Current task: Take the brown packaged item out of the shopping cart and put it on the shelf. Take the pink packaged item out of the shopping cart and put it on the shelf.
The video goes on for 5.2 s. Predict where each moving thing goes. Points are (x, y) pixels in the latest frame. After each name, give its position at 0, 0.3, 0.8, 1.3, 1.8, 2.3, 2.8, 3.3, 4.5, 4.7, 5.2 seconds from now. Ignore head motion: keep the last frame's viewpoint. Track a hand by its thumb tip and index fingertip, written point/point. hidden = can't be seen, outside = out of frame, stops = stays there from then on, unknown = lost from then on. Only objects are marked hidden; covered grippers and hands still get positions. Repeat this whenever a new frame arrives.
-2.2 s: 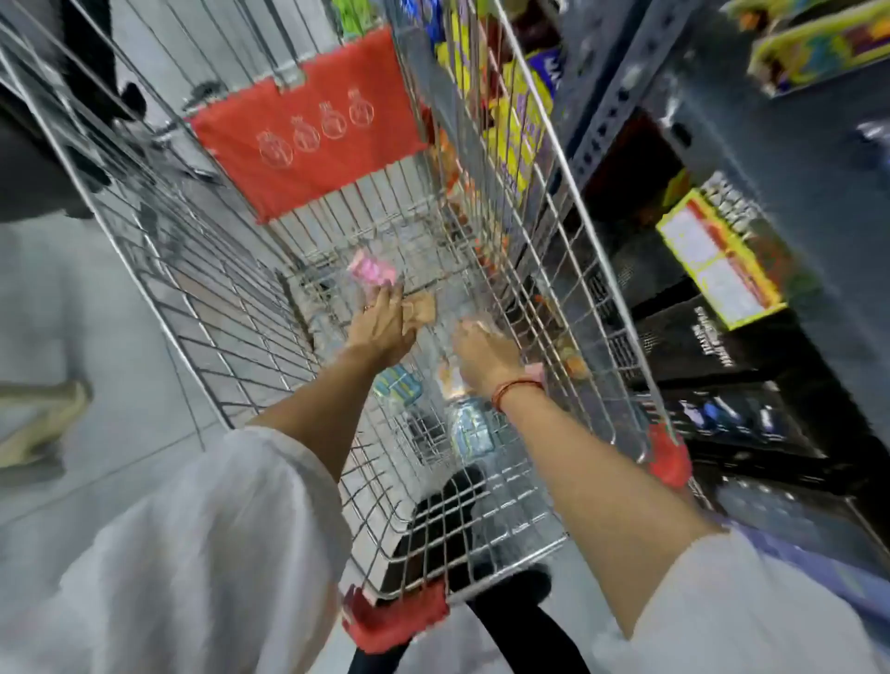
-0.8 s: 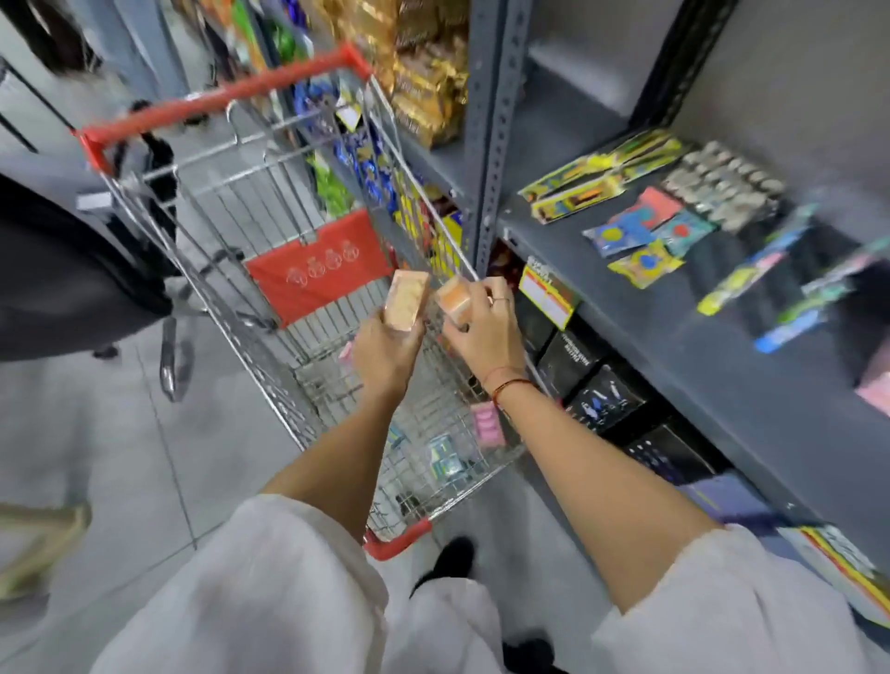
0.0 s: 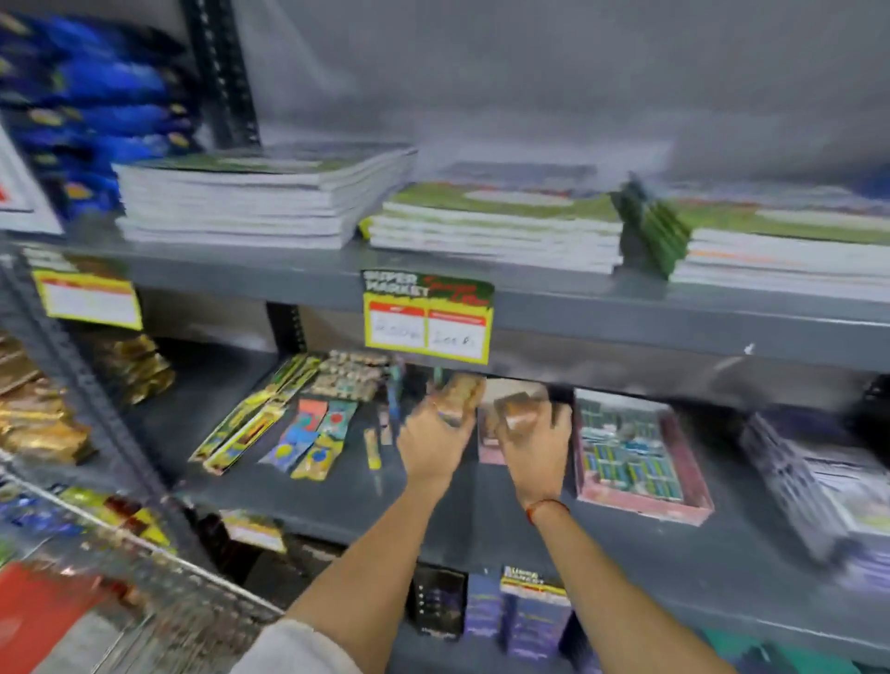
brown wrapped eraser pack: (459, 397) (497, 411) (495, 424) (496, 415) stops
pink wrapped eraser pack: outside outside outside outside outside outside outside outside outside outside (156, 627)
pink wrapped eraser pack: outside outside outside outside outside outside outside outside outside outside (221, 580)
left hand: (472, 405)/(440, 401) (512, 409)/(490, 414) (504, 453)/(496, 416) (495, 435)/(488, 419) (474, 433)/(483, 425) (374, 457)/(383, 436) (100, 666)/(89, 641) outside outside outside (131, 634)/(141, 666)
right hand: (496, 419)/(529, 406) (516, 429)/(539, 417) (524, 453)/(530, 419) (533, 436)/(529, 416) (540, 436)/(530, 429) (470, 402)/(476, 389) (159, 606)/(166, 596) outside outside outside (207, 604)/(243, 580)

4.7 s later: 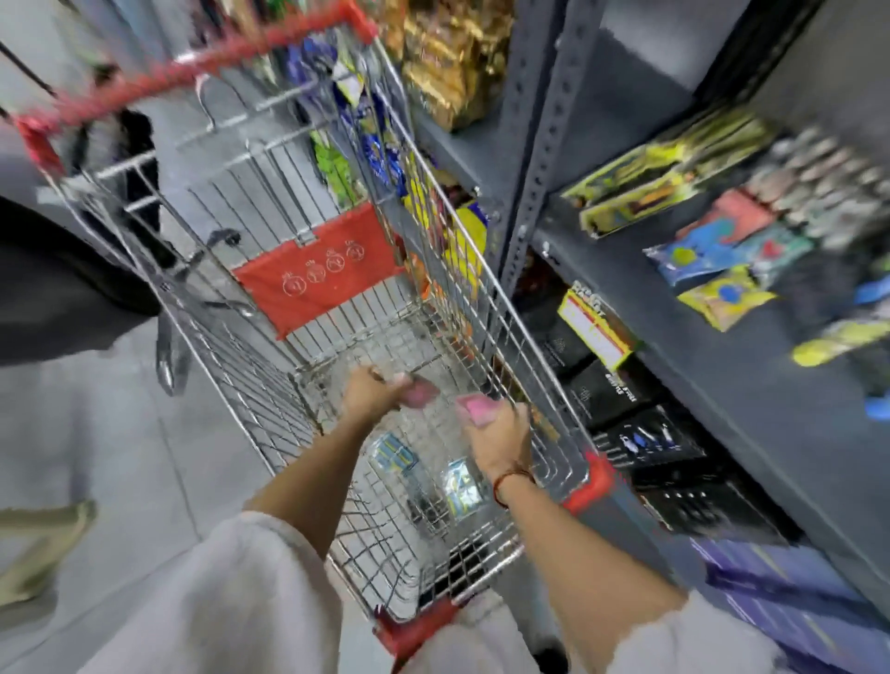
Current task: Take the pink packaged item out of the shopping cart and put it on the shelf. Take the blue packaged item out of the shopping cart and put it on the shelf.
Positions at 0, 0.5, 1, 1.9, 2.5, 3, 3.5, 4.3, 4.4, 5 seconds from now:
pink wrapped eraser pack: (416, 392) (510, 372) outside outside outside outside stops
pink wrapped eraser pack: (478, 409) (585, 376) outside outside outside outside stops
blue striped packet: (463, 486) (463, 486) (463, 486) (463, 486) (463, 486) (463, 486) (463, 486) (455, 471) (454, 468) (468, 437)
left hand: (417, 376)/(397, 388) (486, 366)/(488, 404) outside outside outside (726, 285)/(729, 256) (394, 422)/(382, 394) (377, 462)/(398, 432) (379, 464)/(397, 432) (403, 463)/(393, 464)
right hand: (460, 415)/(486, 417) (568, 398)/(602, 395) outside outside outside (878, 291)/(874, 254) (449, 399)/(450, 377) (441, 477)/(475, 467) (447, 480)/(477, 464) (461, 437)/(471, 432)

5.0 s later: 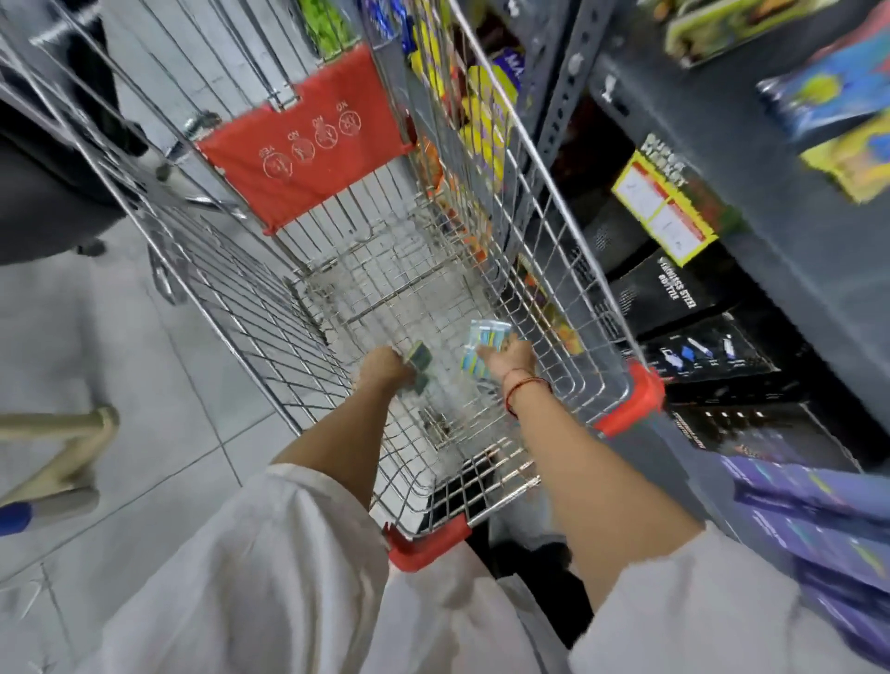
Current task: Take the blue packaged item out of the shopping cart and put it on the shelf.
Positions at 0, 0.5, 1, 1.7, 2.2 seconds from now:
blue striped packet: (414, 366) (589, 278) outside outside outside
blue striped packet: (485, 349) (727, 277) outside outside outside
left hand: (414, 375)/(403, 377) (570, 273)/(569, 280) outside outside outside
right hand: (478, 349)/(489, 343) (690, 256)/(704, 243) outside outside outside

